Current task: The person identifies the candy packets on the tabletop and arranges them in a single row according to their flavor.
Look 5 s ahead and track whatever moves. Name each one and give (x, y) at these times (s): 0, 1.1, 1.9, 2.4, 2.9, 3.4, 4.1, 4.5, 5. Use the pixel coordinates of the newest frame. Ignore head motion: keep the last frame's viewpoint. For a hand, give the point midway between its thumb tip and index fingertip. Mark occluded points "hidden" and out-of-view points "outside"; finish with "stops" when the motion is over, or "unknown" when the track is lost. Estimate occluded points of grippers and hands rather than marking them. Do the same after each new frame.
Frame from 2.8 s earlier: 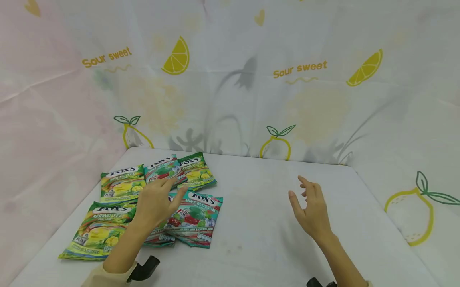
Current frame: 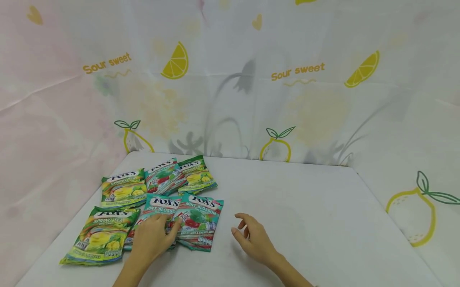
teal Fox's mint candy packet: (198, 222) (200, 223) (204, 224) (207, 225) (217, 227) (229, 224) (251, 219) (263, 219) (276, 219)
left hand: (172, 221) (174, 235) (182, 237) (186, 236) (195, 236) (208, 234) (231, 231) (244, 231) (258, 232)
right hand: (230, 224) (213, 238) (214, 240) (216, 239) (224, 240) (238, 238) (264, 233) (278, 233) (293, 232)

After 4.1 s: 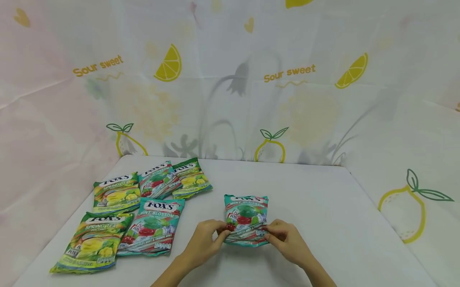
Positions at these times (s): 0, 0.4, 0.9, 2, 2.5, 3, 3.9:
teal Fox's mint candy packet: (246, 221) (258, 220) (271, 219) (299, 208) (308, 197) (310, 196) (315, 192)
left hand: (226, 233) (240, 233) (254, 233) (283, 221) (290, 209) (293, 208) (300, 201)
right hand: (259, 234) (273, 233) (288, 232) (317, 218) (325, 207) (327, 204) (332, 198)

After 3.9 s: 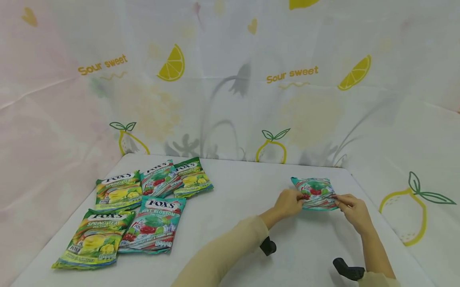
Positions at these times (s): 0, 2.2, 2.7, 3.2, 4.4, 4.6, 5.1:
teal Fox's mint candy packet: (316, 193) (326, 199) (328, 199) stops
left hand: (300, 202) (320, 218) (322, 224) (321, 223) (311, 217) (306, 217) (298, 219)

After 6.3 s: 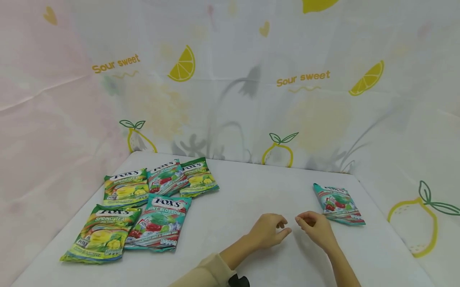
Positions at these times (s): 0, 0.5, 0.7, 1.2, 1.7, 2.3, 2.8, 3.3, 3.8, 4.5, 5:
left hand: (285, 228) (276, 228) (271, 229) (266, 230) (256, 228) (242, 225) (230, 221) (217, 221) (206, 225) (183, 223) (164, 224)
right hand: (293, 219) (285, 221) (282, 222) (271, 226) (262, 231) (253, 230) (244, 229) (234, 229) (222, 235) (209, 240) (199, 241)

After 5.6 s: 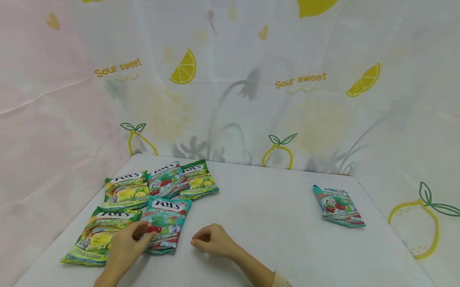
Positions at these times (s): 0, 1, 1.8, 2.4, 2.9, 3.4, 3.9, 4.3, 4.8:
teal Fox's mint candy packet: (162, 224) (161, 226) (162, 226) (166, 226) (165, 228) (165, 228) (169, 231) (178, 231) (193, 226)
left hand: (148, 230) (130, 233) (138, 241) (141, 241) (140, 245) (140, 245) (142, 246) (152, 243) (168, 237)
right hand: (188, 245) (178, 252) (173, 252) (176, 247) (176, 245) (178, 245) (179, 243) (188, 242) (202, 238)

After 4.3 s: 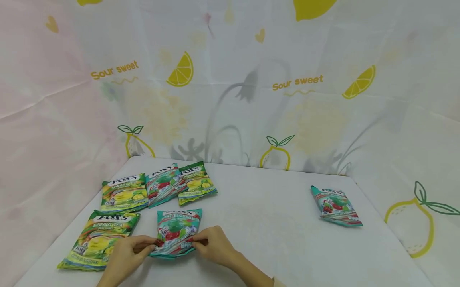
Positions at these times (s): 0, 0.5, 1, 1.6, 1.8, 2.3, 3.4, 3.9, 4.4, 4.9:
teal Fox's mint candy packet: (178, 234) (191, 228) (202, 223) (215, 216) (219, 214) (232, 209) (254, 200) (261, 199) (270, 198) (278, 197)
left hand: (151, 246) (167, 239) (178, 233) (193, 225) (198, 222) (212, 216) (234, 206) (243, 205) (253, 204) (262, 202)
right hand: (187, 244) (201, 240) (212, 235) (225, 229) (230, 226) (243, 221) (265, 213) (272, 211) (283, 209) (291, 207)

